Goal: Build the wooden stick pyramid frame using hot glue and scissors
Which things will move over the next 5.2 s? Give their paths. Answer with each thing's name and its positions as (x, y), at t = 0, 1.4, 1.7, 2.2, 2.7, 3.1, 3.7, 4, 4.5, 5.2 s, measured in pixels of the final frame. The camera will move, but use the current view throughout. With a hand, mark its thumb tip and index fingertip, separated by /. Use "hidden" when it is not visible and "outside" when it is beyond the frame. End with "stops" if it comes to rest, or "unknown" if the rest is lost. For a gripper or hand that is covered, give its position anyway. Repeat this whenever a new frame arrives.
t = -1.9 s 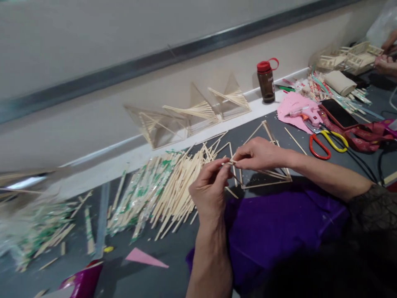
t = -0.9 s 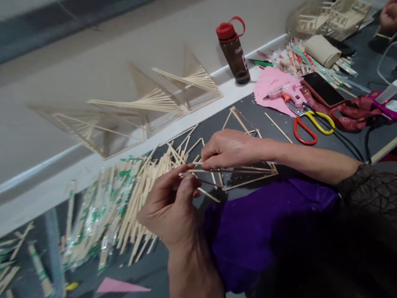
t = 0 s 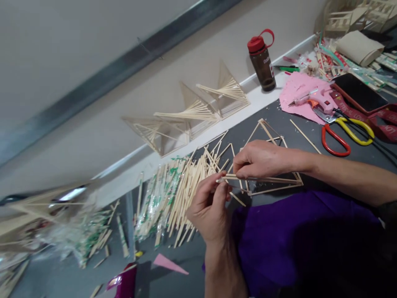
wooden stick pyramid frame: (264, 172) (266, 153) (264, 151) (262, 152) (261, 154) (262, 153) (264, 174) stops
right hand: (240, 173)/(239, 181) (222, 182)/(223, 181) (222, 184)/(225, 183) (220, 188)/(225, 183) (220, 186)/(227, 184) (221, 184)/(228, 184) (225, 165)/(211, 169) (231, 174)/(224, 180) (229, 175)/(223, 182) (230, 171)/(230, 176)

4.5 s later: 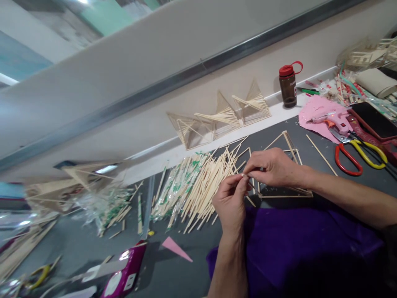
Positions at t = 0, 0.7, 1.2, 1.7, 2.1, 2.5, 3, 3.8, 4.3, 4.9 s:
wooden stick pyramid frame: (280, 178) (281, 178) (278, 178) (276, 178) (276, 179) (275, 177) (276, 177) (278, 177) (274, 178) (270, 166)
left hand: (246, 177)/(244, 177) (245, 177)/(241, 176) (245, 179)/(241, 175) (245, 179)/(241, 175) (245, 179)/(240, 175) (245, 177)/(241, 174) (247, 176)/(243, 171) (245, 178)/(241, 174) (242, 172)/(238, 168) (237, 154)/(235, 150)
right hand: (250, 172)/(243, 178) (253, 169)/(250, 174) (255, 174)/(252, 179) (254, 175)/(249, 179) (253, 175)/(248, 179) (256, 173)/(253, 178) (256, 173)/(256, 178) (260, 166)/(258, 172) (260, 172)/(261, 178) (272, 128)/(265, 137)

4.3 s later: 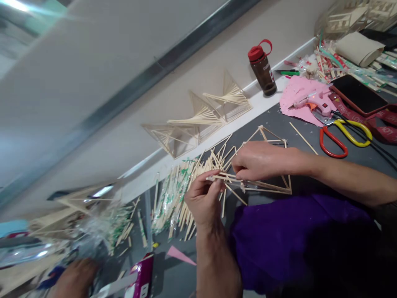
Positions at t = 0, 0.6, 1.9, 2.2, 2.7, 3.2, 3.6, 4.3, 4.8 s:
wooden stick pyramid frame: (257, 175) (253, 163) (262, 159) (264, 157) (266, 156) (268, 160) stops
left hand: (222, 176)/(218, 172) (214, 158)/(212, 153) (234, 139)/(234, 134) (235, 139)/(236, 132) (231, 145)/(231, 145) (245, 147)/(245, 148) (245, 147)/(242, 149) stops
right hand: (238, 174)/(242, 179) (232, 129)/(229, 139) (261, 128)/(262, 130) (259, 127)/(258, 129) (261, 130)/(259, 132) (263, 133)/(259, 135) (257, 136)/(250, 138) (256, 135)/(251, 138) (256, 130)/(251, 132)

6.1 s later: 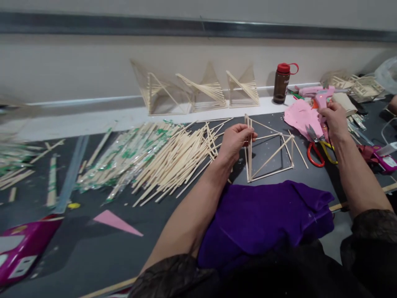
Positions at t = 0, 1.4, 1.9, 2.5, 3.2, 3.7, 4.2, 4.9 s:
pink hot glue gun: (318, 94) (275, 100) (275, 100) (274, 101) (275, 101) (275, 102) (276, 101) (289, 98)
right hand: (315, 111)/(315, 110) (279, 109)/(282, 108) (276, 108)/(282, 109) (277, 111)/(281, 110) (276, 110)/(281, 110) (277, 110)/(280, 110) (278, 110)/(280, 109) (293, 106)/(296, 107)

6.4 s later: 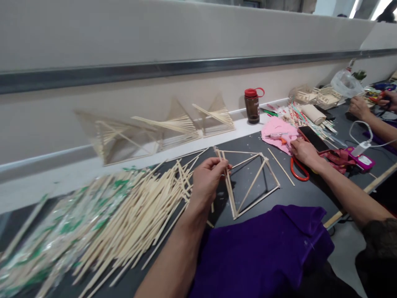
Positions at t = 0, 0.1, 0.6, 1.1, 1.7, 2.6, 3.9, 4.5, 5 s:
left hand: (230, 160)/(226, 164) (230, 160)/(226, 164) (229, 162)/(225, 165) (228, 163)/(223, 166) (228, 163)/(222, 167) (227, 164)/(222, 168) (216, 160)/(208, 153) (220, 159)/(219, 157) (221, 160)/(220, 158)
right hand: (290, 147)/(291, 148) (290, 148)/(291, 149) (251, 140)/(248, 140) (227, 156)/(222, 160) (223, 156)/(220, 161) (224, 157)/(221, 161) (223, 153)/(221, 157) stops

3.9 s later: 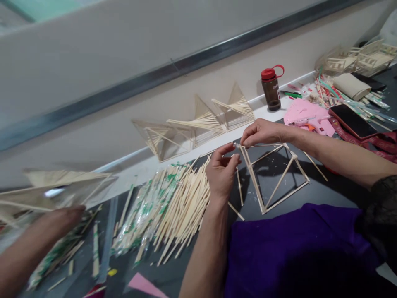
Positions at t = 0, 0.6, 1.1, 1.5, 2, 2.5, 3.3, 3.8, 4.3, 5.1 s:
pink hot glue gun: (312, 123) (312, 123) (312, 123) (312, 123) (312, 123) (312, 123) (312, 123) (315, 122) (304, 122) (267, 120)
left hand: (239, 153)/(231, 147) (244, 152)/(242, 150) (244, 153)/(243, 151) (245, 153)/(244, 151) (245, 153)/(245, 151) (246, 152)/(246, 151) (244, 151)/(245, 149) (244, 149)/(243, 147) (244, 150)/(246, 148) (245, 149)/(247, 148)
right hand: (246, 146)/(244, 150) (244, 150)/(245, 151) (246, 150)/(244, 150) (245, 149)/(240, 151) (245, 149)/(240, 151) (249, 145)/(242, 144) (289, 120)/(289, 124) (324, 131)/(327, 133) unknown

